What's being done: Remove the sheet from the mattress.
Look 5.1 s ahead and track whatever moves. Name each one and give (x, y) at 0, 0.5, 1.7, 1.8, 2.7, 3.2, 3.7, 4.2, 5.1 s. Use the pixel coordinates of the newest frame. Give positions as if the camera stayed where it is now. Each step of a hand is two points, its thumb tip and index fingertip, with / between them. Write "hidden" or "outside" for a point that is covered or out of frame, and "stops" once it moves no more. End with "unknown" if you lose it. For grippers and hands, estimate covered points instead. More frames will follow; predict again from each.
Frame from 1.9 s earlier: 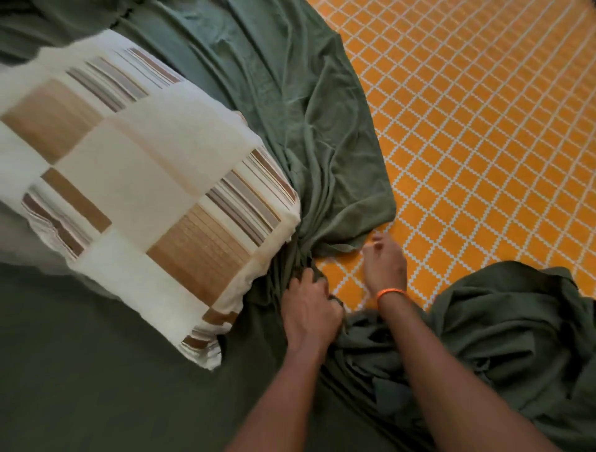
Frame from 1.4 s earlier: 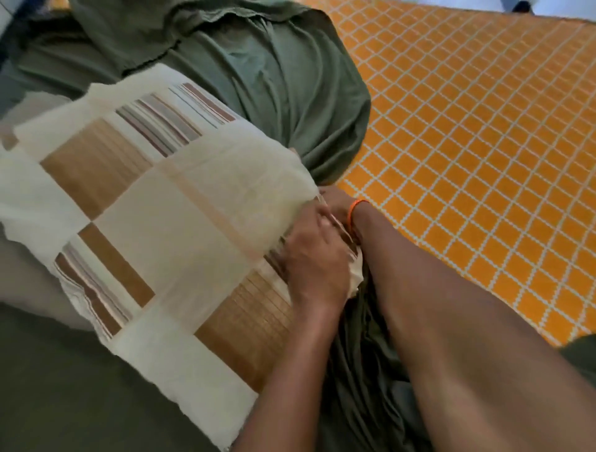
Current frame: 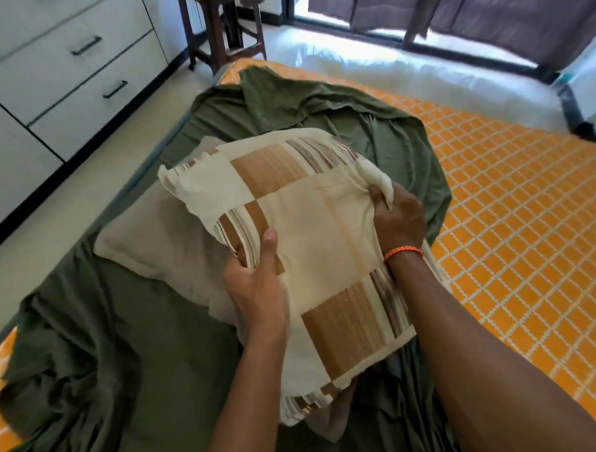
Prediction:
dark green bed sheet: (168, 345) (168, 345) (168, 345) (168, 345) (168, 345) (168, 345) (348, 290) (266, 309) (191, 300)
cream and brown patchwork pillow: (307, 242) (526, 261) (442, 320) stops
plain grey-brown pillow: (163, 242) (163, 242) (262, 243) (259, 240) (482, 233) (490, 287) (523, 280) stops
left hand: (273, 233)/(254, 228) (482, 273)/(449, 230) (262, 270)/(242, 277) (255, 265)/(235, 263) outside (448, 323)/(418, 305) (386, 314)/(383, 297) (309, 267)/(293, 259) (248, 257)/(247, 257)
right hand: (377, 184)/(380, 188) outside (326, 262)/(367, 282) (322, 263)/(353, 280) outside outside (401, 303)/(408, 285) (332, 355)/(326, 350) (264, 303)/(259, 306)

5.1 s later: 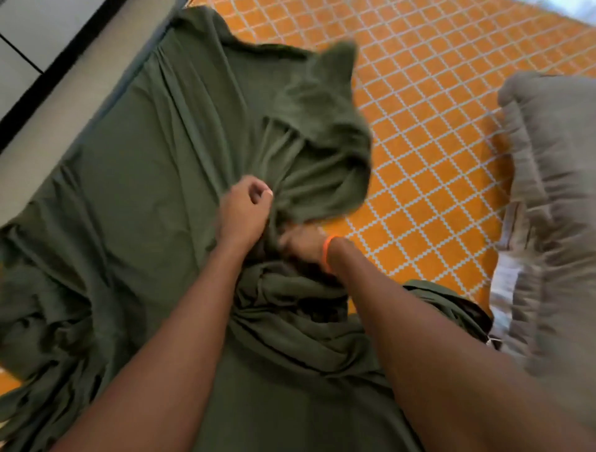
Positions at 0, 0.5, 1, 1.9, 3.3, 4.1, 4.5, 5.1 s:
dark green bed sheet: (200, 242) (179, 239) (171, 309) (306, 426) outside stops
cream and brown patchwork pillow: (510, 275) (510, 275) (510, 275) (510, 275) (510, 275) (510, 275) (510, 275) (591, 272)
plain grey-brown pillow: (559, 224) (559, 224) (559, 224) (559, 224) (521, 236) (306, 103) (237, 115) (237, 115)
left hand: (270, 192)/(268, 192) (234, 213)/(237, 213) (283, 291)/(295, 276) (331, 293)/(329, 299) outside/(592, 263) (332, 120)/(273, 78) (473, 274)/(474, 263) outside/(577, 313)
right hand: (287, 249)/(279, 251) (297, 155)/(298, 161) (237, 226)/(218, 220) (351, 301)/(347, 306) outside (449, 129)/(463, 129) (512, 269)/(506, 267) outside

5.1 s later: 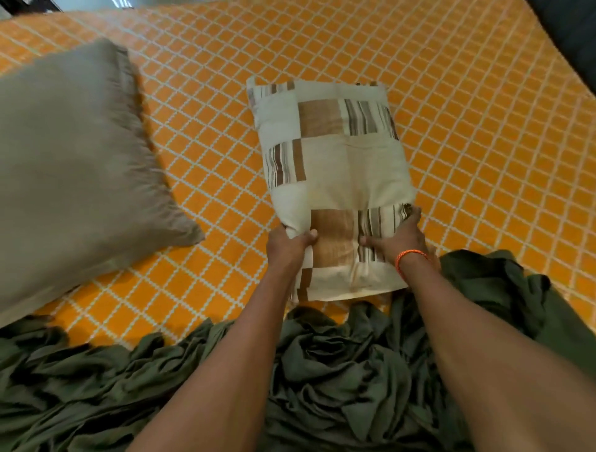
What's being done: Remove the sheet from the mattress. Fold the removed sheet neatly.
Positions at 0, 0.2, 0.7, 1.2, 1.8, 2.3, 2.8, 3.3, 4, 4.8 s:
dark green bed sheet: (317, 377) (317, 377) (317, 377) (317, 377) (317, 377) (317, 377) (417, 428) (422, 410) outside outside
cream and brown patchwork pillow: (340, 182) (322, 182) (101, 130) (78, 159) (102, 162) stops
left hand: (317, 229)/(299, 223) (286, 213)/(278, 202) outside (9, 290)/outside (188, 373)/(191, 354) outside outside/(520, 426) outside/(515, 413) outside outside
right hand: (356, 238)/(413, 210) (342, 212)/(359, 202) (91, 146)/(134, 108) (92, 263)/(113, 228) (260, 356)/(245, 348) outside/(436, 433) outside outside outside outside

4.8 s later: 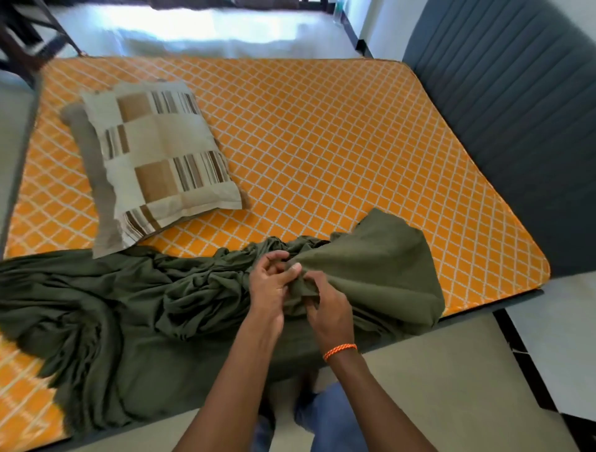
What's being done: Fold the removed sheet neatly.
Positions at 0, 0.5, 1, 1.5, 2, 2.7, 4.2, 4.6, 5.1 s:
dark green bed sheet: (223, 308) (256, 312) (251, 280) (206, 301) (222, 312) (223, 317) (225, 311) (216, 313) (221, 311)
left hand: (302, 273)/(291, 259) (267, 220)/(252, 212) (20, 145)/outside outside (40, 358)/(52, 347) (51, 356)/(54, 362) outside outside outside
right hand: (304, 298)/(305, 278) (293, 262)/(291, 257) (67, 183)/(64, 178) outside (78, 303)/(77, 324) (61, 332)/(57, 348) outside outside outside

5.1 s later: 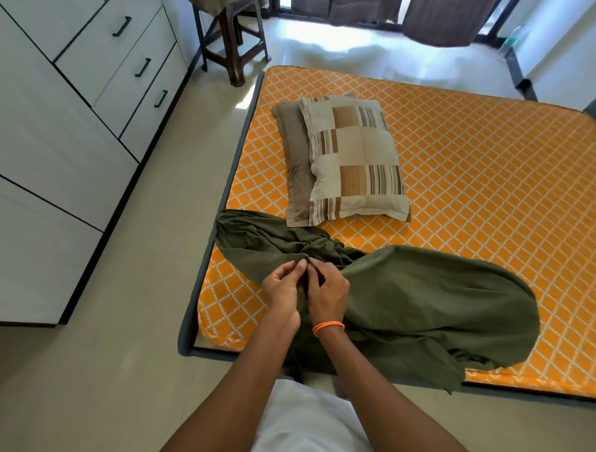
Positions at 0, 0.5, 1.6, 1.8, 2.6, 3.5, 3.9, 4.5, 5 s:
dark green bed sheet: (377, 303) (372, 302) (397, 301) (434, 308) outside outside outside outside outside
left hand: (305, 265)/(300, 263) (299, 258)/(306, 260) (334, 202)/(335, 211) (394, 180)/(394, 191) outside outside outside outside outside
right hand: (311, 263)/(309, 257) (308, 263)/(307, 252) (341, 245)/(340, 234) (393, 230)/(393, 218) outside outside outside outside outside

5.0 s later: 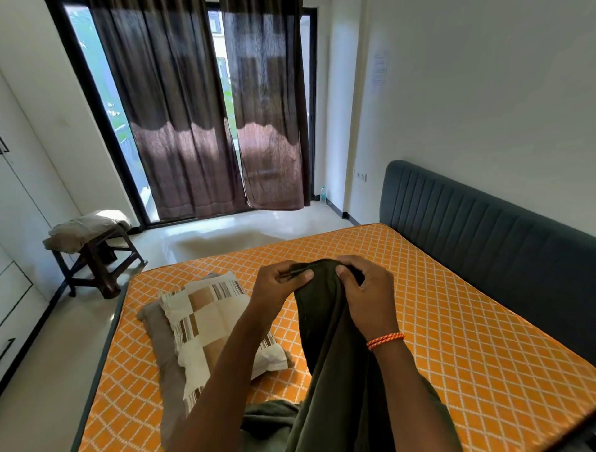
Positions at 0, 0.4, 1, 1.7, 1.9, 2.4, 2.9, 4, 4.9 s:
dark green bed sheet: (340, 377) (335, 380) (328, 376) (331, 374) (329, 373) (324, 379) (322, 375) (321, 353) (328, 287)
left hand: (308, 273)/(311, 267) (301, 245)/(308, 261) (320, 227)/(319, 247) (327, 227)/(325, 248) (317, 220)/(323, 239) (297, 213)/(306, 229) (277, 195)/(287, 211) (285, 166)/(293, 183) (245, 147)/(257, 160)
right hand: (341, 267)/(335, 259) (334, 271)/(327, 266) (348, 279)/(340, 273) (323, 265)/(328, 271) (326, 281)/(337, 292) (337, 312)/(338, 322) (354, 300)/(349, 295) (344, 312)/(344, 334) (387, 246)/(385, 256)

